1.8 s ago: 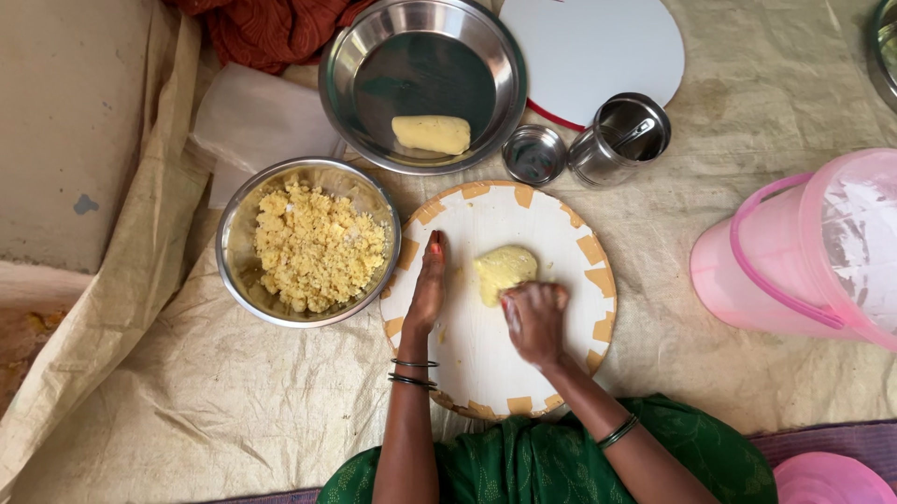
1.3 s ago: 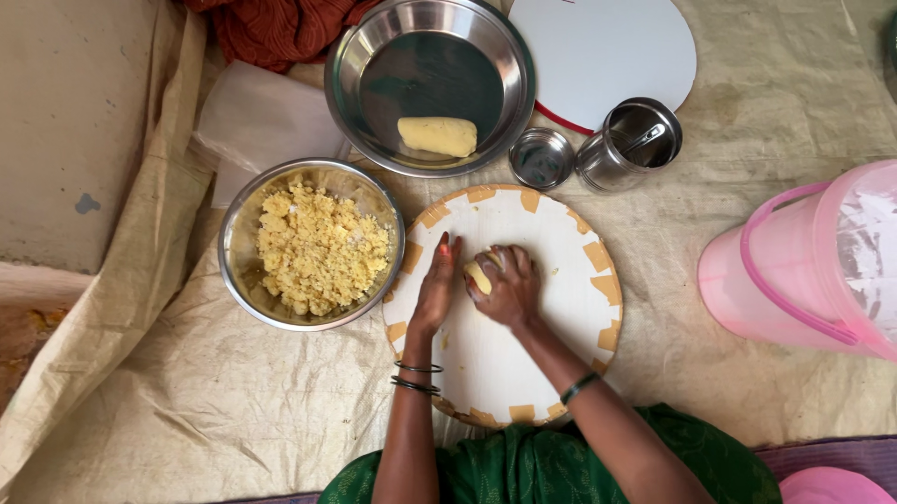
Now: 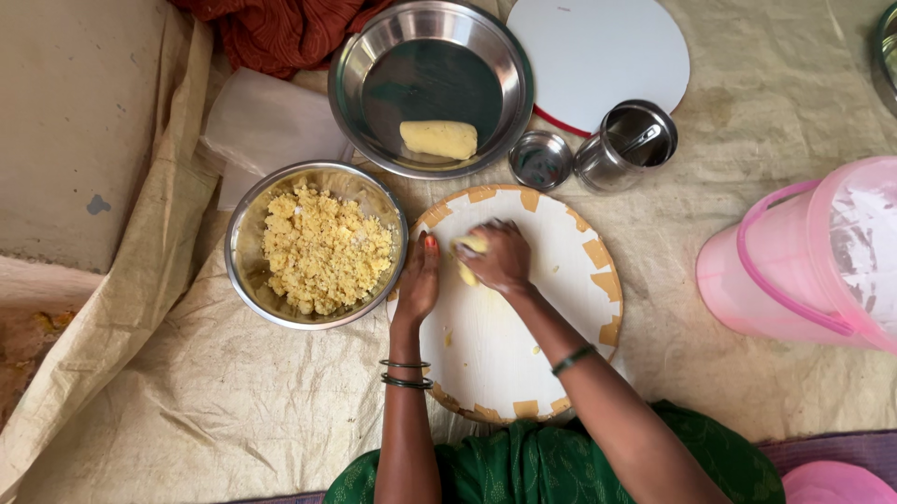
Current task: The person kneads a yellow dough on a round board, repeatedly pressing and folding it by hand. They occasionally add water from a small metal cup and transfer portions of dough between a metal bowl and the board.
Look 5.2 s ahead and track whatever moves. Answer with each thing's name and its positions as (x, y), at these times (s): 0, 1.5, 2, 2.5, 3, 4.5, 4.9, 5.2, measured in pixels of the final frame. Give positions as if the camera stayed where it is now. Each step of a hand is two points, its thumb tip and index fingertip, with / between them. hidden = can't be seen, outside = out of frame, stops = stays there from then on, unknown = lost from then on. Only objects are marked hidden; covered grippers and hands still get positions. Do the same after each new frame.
yellow dough lump: (479, 255) (543, 323) (523, 280) (508, 290) (499, 263) (501, 283) (500, 281) (510, 233)
left hand: (429, 240)/(421, 232) (438, 245)/(417, 234) (443, 247)/(423, 233) (453, 255)/(421, 235) (455, 256)/(423, 235) (446, 249)/(422, 237) stops
right hand: (456, 249)/(469, 237) (523, 319)/(530, 306) (504, 278)/(514, 265) (484, 292)/(503, 274) (478, 298)/(500, 248) (476, 310)/(500, 281) (468, 313)/(484, 293) (508, 191)/(510, 201)

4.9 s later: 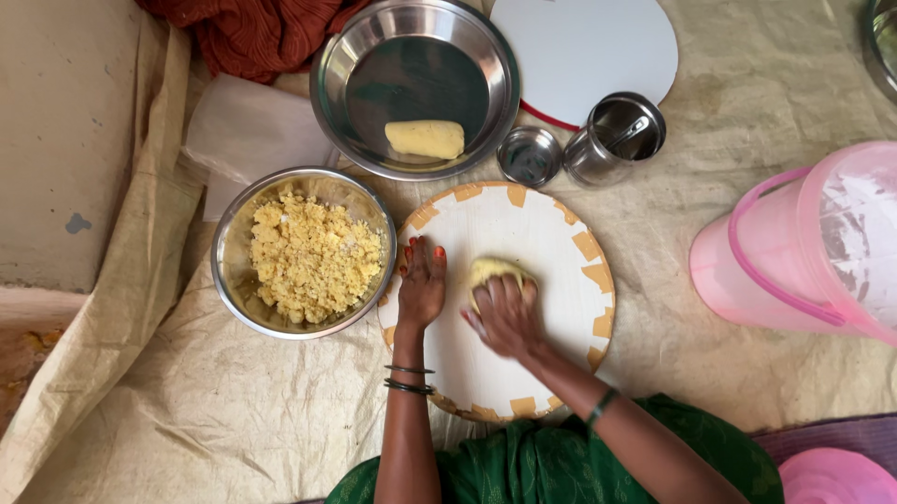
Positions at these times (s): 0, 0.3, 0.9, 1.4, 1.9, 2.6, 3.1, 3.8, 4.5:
yellow dough lump: (498, 280) (506, 230) (500, 270) (496, 293) (476, 248) (512, 302) (495, 273) (500, 257) (504, 296)
right hand: (465, 314)/(481, 293) (502, 188)/(505, 198) (524, 271)/(538, 276) (467, 313)/(479, 282) (450, 254)/(467, 247) (494, 327)/(504, 310) (474, 258)/(475, 227) (447, 207)/(457, 170) (496, 294)/(484, 262)

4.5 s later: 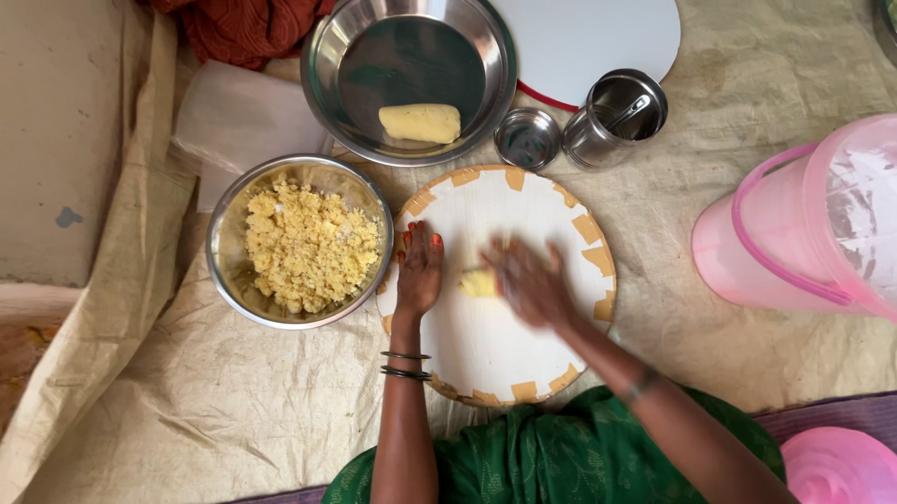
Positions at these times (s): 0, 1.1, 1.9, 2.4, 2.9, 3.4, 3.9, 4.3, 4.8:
yellow dough lump: (503, 281) (495, 243) (491, 245) (512, 301) (504, 261) (520, 241) (524, 264) (500, 233) (520, 299)
left hand: (437, 238)/(417, 222) (440, 241)/(418, 224) (419, 239)/(413, 226) (413, 231)/(411, 230) (410, 234)/(418, 228) (413, 233)/(411, 222) (427, 231)/(413, 215) (433, 235)/(416, 221) (439, 236)/(420, 218)
right hand: (495, 279)/(483, 248) (480, 186)/(490, 148) (427, 210)/(448, 170) (448, 350)/(446, 307) (431, 275)/(438, 237) (509, 210)/(495, 240) (533, 278)/(535, 247) (489, 187)/(500, 158) (505, 329)/(525, 288)

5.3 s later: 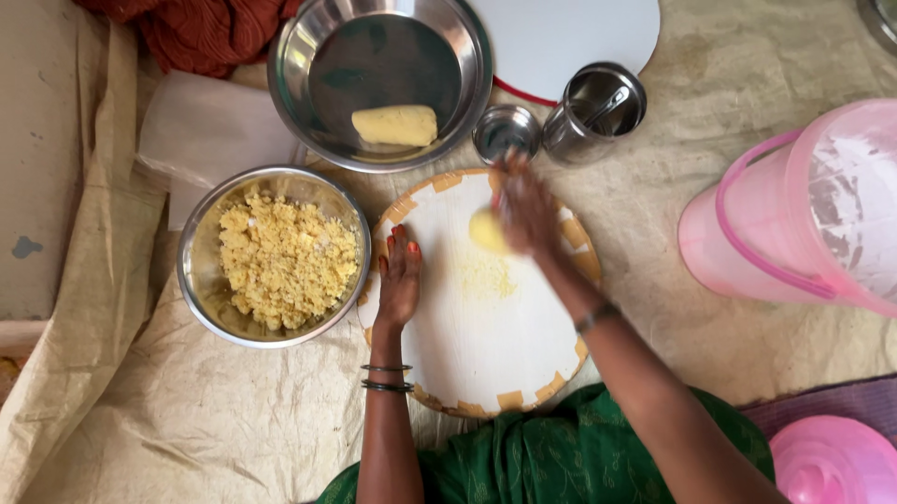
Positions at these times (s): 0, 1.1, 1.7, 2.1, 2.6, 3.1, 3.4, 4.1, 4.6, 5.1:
yellow dough lump: (503, 232) (496, 286) (495, 286) (503, 285) (514, 274) (499, 274) (494, 287) (501, 277) stops
small steel ladle spoon: (608, 105) (608, 105) (608, 105) (608, 105) (608, 105) (608, 105) (608, 105) (599, 114) (599, 122) (633, 118)
left hand: (414, 245)/(398, 226) (409, 247)/(400, 227) (407, 247)/(399, 228) (401, 242)/(399, 224) (406, 246)/(400, 229) (420, 244)/(402, 229) (426, 246)/(413, 232) (449, 245)/(448, 230) (445, 243)/(443, 227) (457, 245)/(455, 228)
right hand: (492, 197)/(501, 159) (464, 308)/(456, 277) (502, 272)/(491, 249) (437, 314)/(445, 290) (509, 242)/(505, 217) (452, 295)/(474, 249) (490, 278)/(492, 240) (589, 95)/(587, 95) (616, 127)/(619, 118) (657, 124)/(652, 118)

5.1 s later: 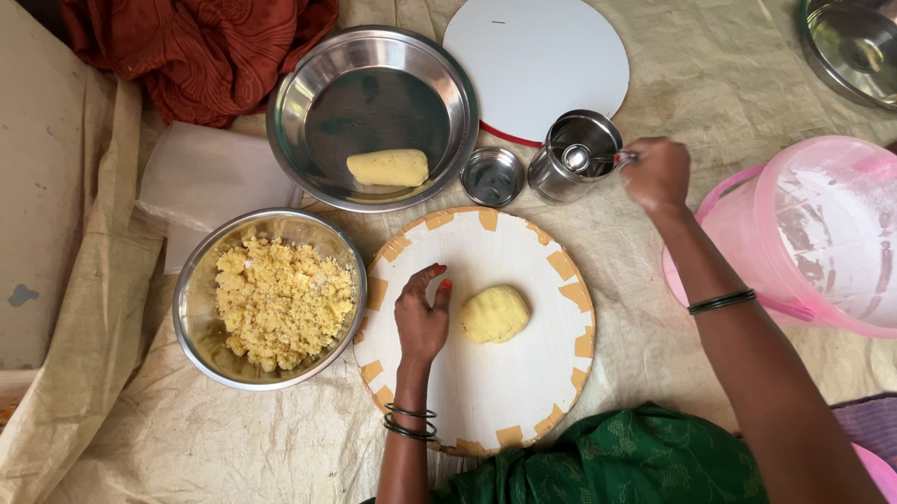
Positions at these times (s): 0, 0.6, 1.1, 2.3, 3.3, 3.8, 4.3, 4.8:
yellow dough lump: (495, 314) (495, 314) (495, 314) (495, 314) (471, 268) (479, 314) (448, 276) (499, 340)
small steel ladle spoon: (605, 157) (577, 233) (552, 317) (588, 169) stops
left hand: (446, 283)/(443, 266) (432, 296)/(426, 278) (415, 294)/(420, 280) (399, 280)/(397, 274) (407, 287)/(396, 277) stops
right hand: (629, 161)/(623, 156) (630, 247)/(627, 237) (591, 350)/(593, 334) (566, 200)/(560, 198) (451, 259)/(461, 251) (476, 343)/(480, 324) (423, 274)/(441, 261) (505, 368)/(501, 358)

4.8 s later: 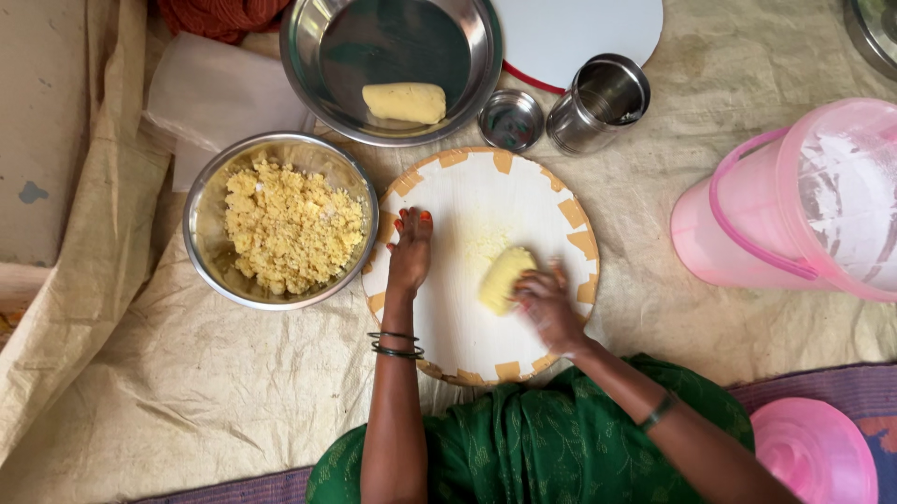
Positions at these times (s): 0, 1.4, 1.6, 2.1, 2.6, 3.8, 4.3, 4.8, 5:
yellow dough lump: (507, 280) (505, 250) (505, 242) (465, 204) (518, 282) (520, 291) (482, 256) (490, 257) (513, 291)
right hand: (511, 307)/(508, 297) (505, 299)/(508, 273) (529, 244)/(546, 245) (439, 203)/(457, 188) (533, 289)/(535, 285) (529, 301)/(524, 300) (452, 251)/(462, 239) (468, 276)/(492, 256) (490, 336)/(502, 302)

